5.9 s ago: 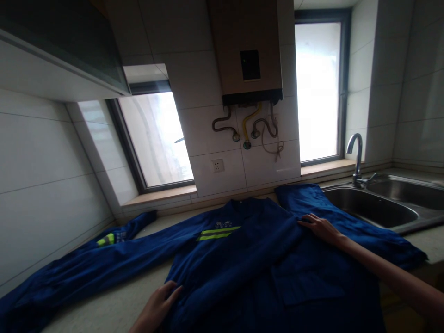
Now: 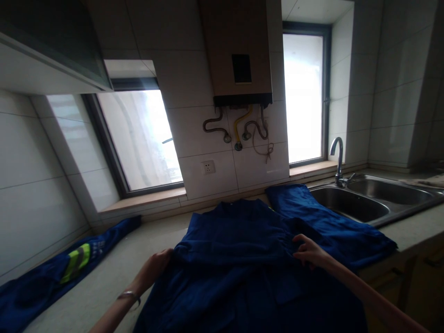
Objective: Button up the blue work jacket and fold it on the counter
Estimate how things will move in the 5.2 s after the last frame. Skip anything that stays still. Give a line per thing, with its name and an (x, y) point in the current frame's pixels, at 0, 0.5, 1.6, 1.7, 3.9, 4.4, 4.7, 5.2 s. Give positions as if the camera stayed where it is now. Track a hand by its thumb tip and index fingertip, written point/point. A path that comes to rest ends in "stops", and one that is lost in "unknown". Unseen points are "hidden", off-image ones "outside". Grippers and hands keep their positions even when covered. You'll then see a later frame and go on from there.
blue work jacket with yellow reflective stripes: (243, 268) (244, 267) (243, 267) (245, 265) hidden (234, 268) (235, 269) (231, 263)
left hand: (166, 256)/(174, 256) (154, 264)/(169, 256) (179, 249)/(183, 252) (189, 249)/(192, 242) unknown
right hand: (293, 253)/(293, 242) (301, 251)/(300, 247) (297, 258)/(288, 246) (300, 264)/(291, 253) unknown

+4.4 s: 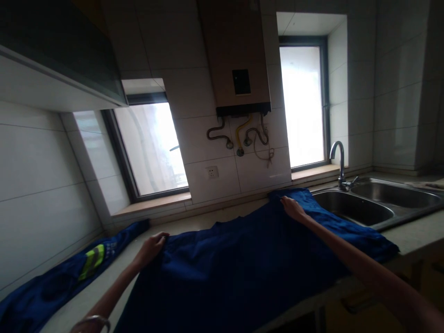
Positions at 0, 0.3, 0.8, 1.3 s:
left hand: (169, 241)/(172, 239) (175, 256)/(174, 253) (168, 241)/(169, 237) (175, 251)/(174, 248)
right hand: (283, 201)/(283, 202) (280, 216)/(282, 219) (278, 206)/(279, 208) (277, 215)/(278, 216)

